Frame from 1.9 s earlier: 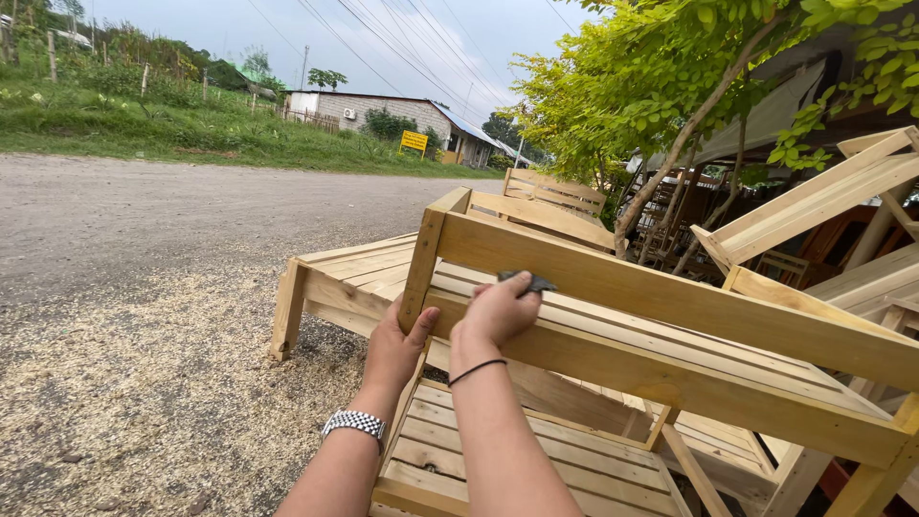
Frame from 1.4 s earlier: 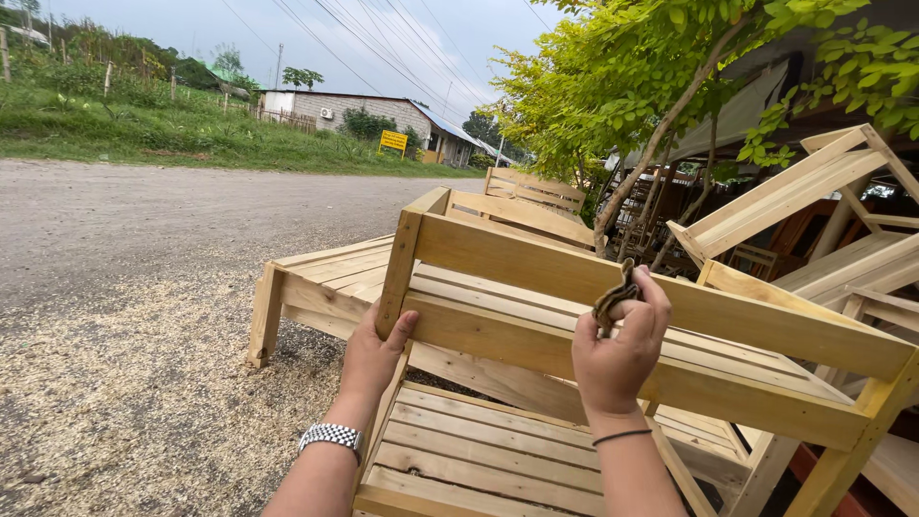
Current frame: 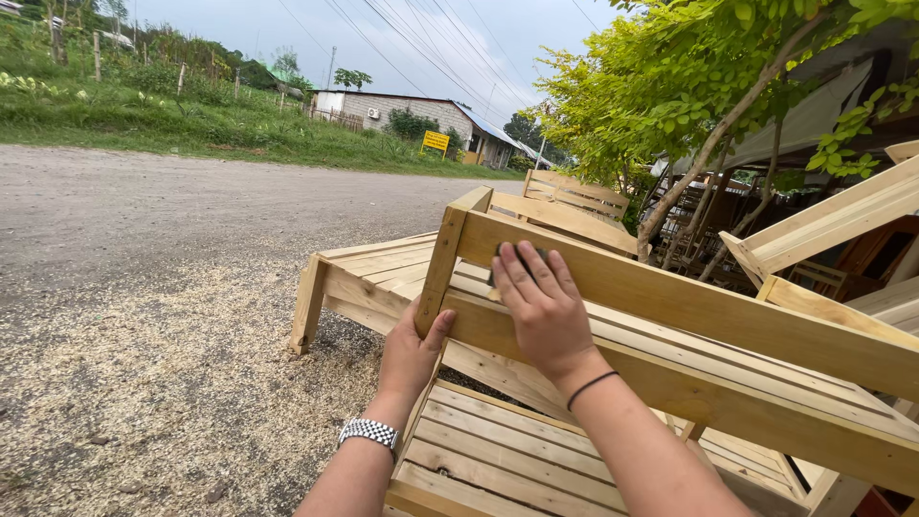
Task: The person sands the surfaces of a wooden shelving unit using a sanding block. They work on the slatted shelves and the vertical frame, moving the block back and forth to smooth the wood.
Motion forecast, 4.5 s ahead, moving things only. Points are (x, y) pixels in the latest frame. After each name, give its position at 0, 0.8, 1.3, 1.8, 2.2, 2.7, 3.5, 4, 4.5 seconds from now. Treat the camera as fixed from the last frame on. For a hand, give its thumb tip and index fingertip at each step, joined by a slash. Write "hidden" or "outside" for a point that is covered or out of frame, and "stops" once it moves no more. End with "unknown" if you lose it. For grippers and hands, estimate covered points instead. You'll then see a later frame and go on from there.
folded dark sandpaper: (514, 258) (489, 248) (717, 347) (555, 271) (585, 277) (654, 289) (727, 314) (688, 307) (690, 305)
left hand: (453, 313)/(436, 295) (444, 318)/(438, 325) (466, 326)/(450, 287) (561, 278)/(565, 253) (604, 295)/(603, 264) (673, 308)/(661, 297) (733, 334)/(727, 325) (686, 320)/(680, 314) (689, 321)/(684, 313)
right hand: (514, 293)/(498, 258) (493, 291)/(478, 251) (728, 352)/(714, 341) (856, 319)/(854, 310) (839, 321)/(825, 328) stops

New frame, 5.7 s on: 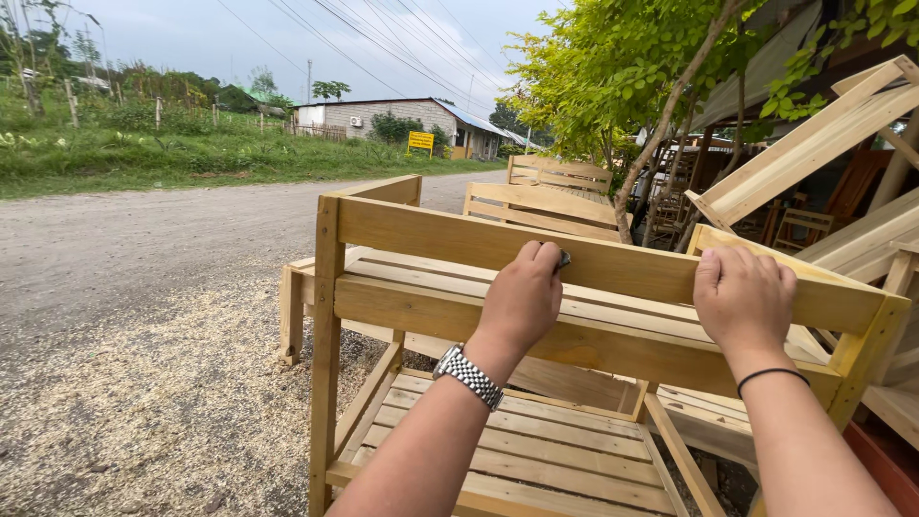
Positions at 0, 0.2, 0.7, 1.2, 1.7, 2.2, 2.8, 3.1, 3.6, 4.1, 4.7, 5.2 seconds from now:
folded dark sandpaper: (559, 260) (430, 238) (497, 246) (492, 236) (382, 240) (632, 339) (546, 253) (784, 296) (682, 283) (619, 264) (748, 287) (730, 281)
left hand: (555, 274)/(553, 267) (433, 242)/(427, 242) (494, 262)/(490, 259) (491, 244)/(489, 240) (385, 238)/(378, 242) (591, 321)/(590, 314) (520, 358)/(518, 335) (519, 374)/(541, 310) (517, 368)/(538, 308) (514, 364)/(535, 305) (502, 365)/(523, 307) (501, 365)/(522, 305)
right hand: (710, 255)/(712, 265) (710, 257)/(710, 266) (713, 262)/(714, 271) (708, 261)/(704, 267) (692, 262)/(692, 260) (660, 337)/(658, 328) (514, 266)/(526, 268) (785, 281)/(781, 298) (665, 286)/(666, 302) (597, 276)/(602, 281) (728, 294)/(729, 314) (705, 283)/(703, 298)

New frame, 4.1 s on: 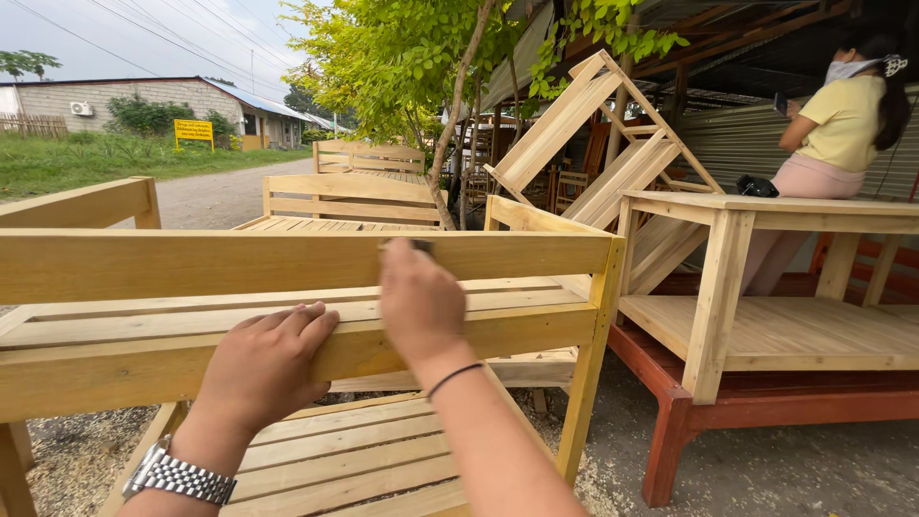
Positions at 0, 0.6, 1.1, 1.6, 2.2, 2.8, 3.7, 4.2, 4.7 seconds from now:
folded dark sandpaper: (412, 248) (518, 248) (504, 246) (425, 240) (329, 238) (304, 248) (501, 296) (580, 315) (509, 310)
left hand: (325, 379)/(335, 309) (312, 384)/(323, 313) (310, 384)/(321, 312) (322, 379)/(331, 310) (339, 349)/(335, 337) (356, 347)/(352, 322) (355, 366)/(321, 318) (329, 369)/(327, 317) (319, 380)/(320, 316)
right hand: (394, 264)/(399, 268) (505, 257)/(509, 273) (486, 252)/(488, 264) (412, 251)/(418, 259) (303, 252)/(312, 257) (281, 263)/(289, 262) (527, 314)/(530, 323) (579, 311)/(578, 324) (504, 313)/(512, 305)

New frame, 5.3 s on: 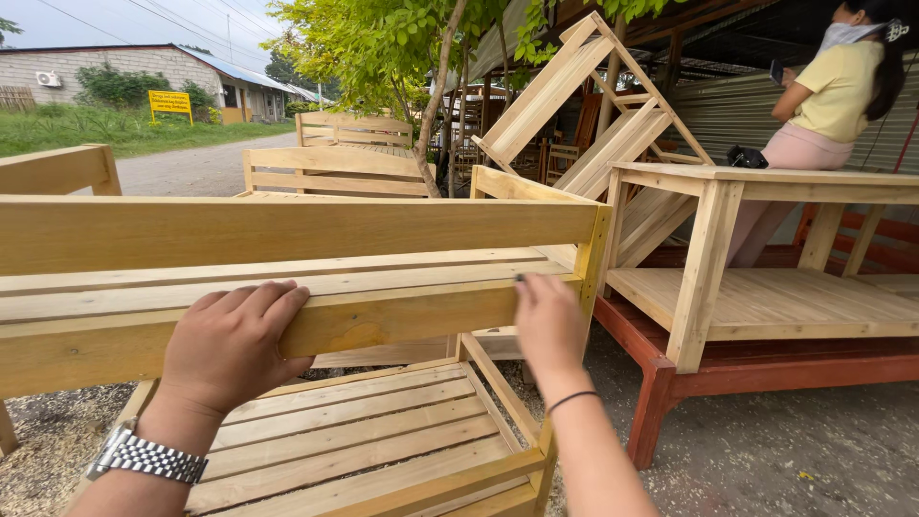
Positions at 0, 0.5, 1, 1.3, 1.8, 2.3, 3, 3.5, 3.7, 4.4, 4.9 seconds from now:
folded dark sandpaper: (521, 281) (516, 279) (511, 276) (528, 292) (555, 317) (542, 327) (511, 339) (500, 333) (498, 341) (459, 289) (516, 277)
left hand: (307, 351)/(304, 288) (313, 350)/(310, 288) (321, 347)/(313, 293) (317, 351)/(312, 287) (357, 351)/(339, 278) (465, 332)/(461, 279) (497, 337)/(487, 334) (490, 334)/(483, 313) (491, 340)/(489, 315) (398, 340)/(402, 281) (398, 341)/(404, 284)
right hand: (519, 282)/(520, 278) (451, 291)/(438, 285) (515, 277)/(507, 274) (446, 297)/(433, 287) (576, 301)/(566, 300) (570, 330)/(569, 319) (536, 330)/(533, 321) (524, 334)/(526, 329) (515, 344)/(517, 325) (455, 296)/(463, 279) (503, 279)/(504, 273)

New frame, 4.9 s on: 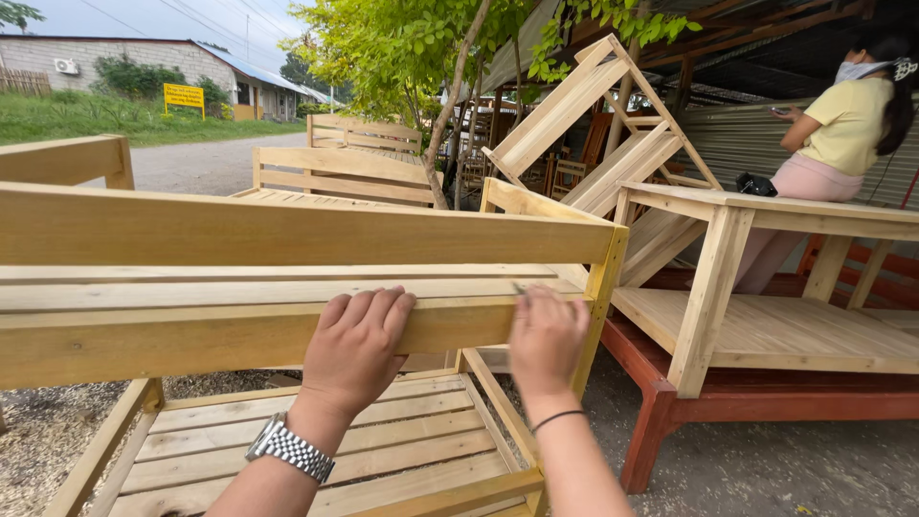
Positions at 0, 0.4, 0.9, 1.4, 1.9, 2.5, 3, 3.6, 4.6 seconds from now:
folded dark sandpaper: (523, 294) (553, 293) (553, 289) (550, 289) (558, 291) (541, 290) (536, 291) (532, 292) (573, 309)
right hand: (509, 296)/(511, 289) (553, 290)/(555, 283) (552, 289)/(556, 282) (554, 291)/(556, 282) (550, 297)/(551, 285) (542, 290)/(543, 284) (542, 291)/(542, 286) (530, 291)/(537, 289) (589, 320)/(588, 304)

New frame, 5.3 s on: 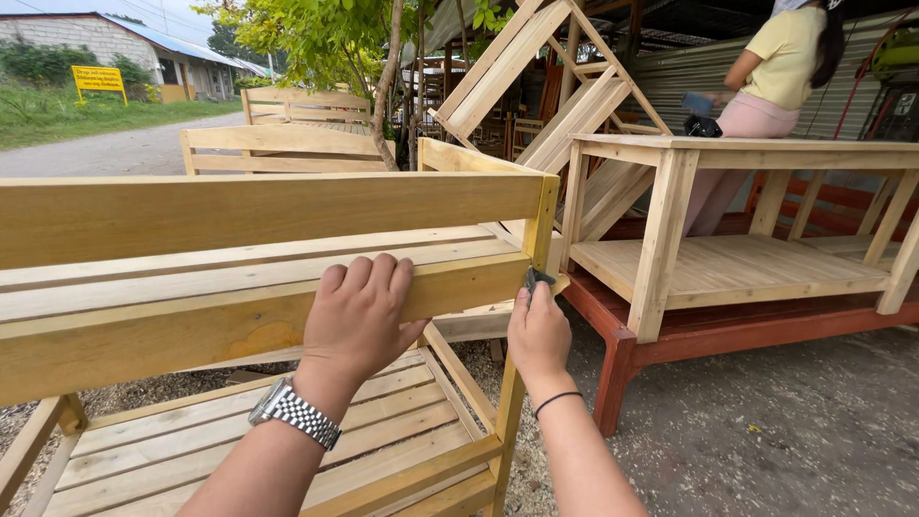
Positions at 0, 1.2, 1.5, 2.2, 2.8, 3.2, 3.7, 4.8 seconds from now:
folded dark sandpaper: (537, 280) (553, 238) (555, 219) (548, 290) (539, 262) (547, 258) (509, 229) (526, 232)
left hand: (420, 320)/(398, 265) (418, 323)/(401, 266) (420, 323)/(402, 264) (422, 324)/(405, 263) (426, 318)/(404, 265) (536, 260)/(519, 243) (512, 248)/(498, 250) (516, 252)/(506, 224)
right hand: (526, 282)/(531, 287) (547, 254)/(556, 226) (551, 233)/(558, 212) (545, 294)/(543, 278) (554, 278)/(537, 262) (563, 237)/(551, 233) (527, 184)/(521, 171) (529, 181)/(522, 167)

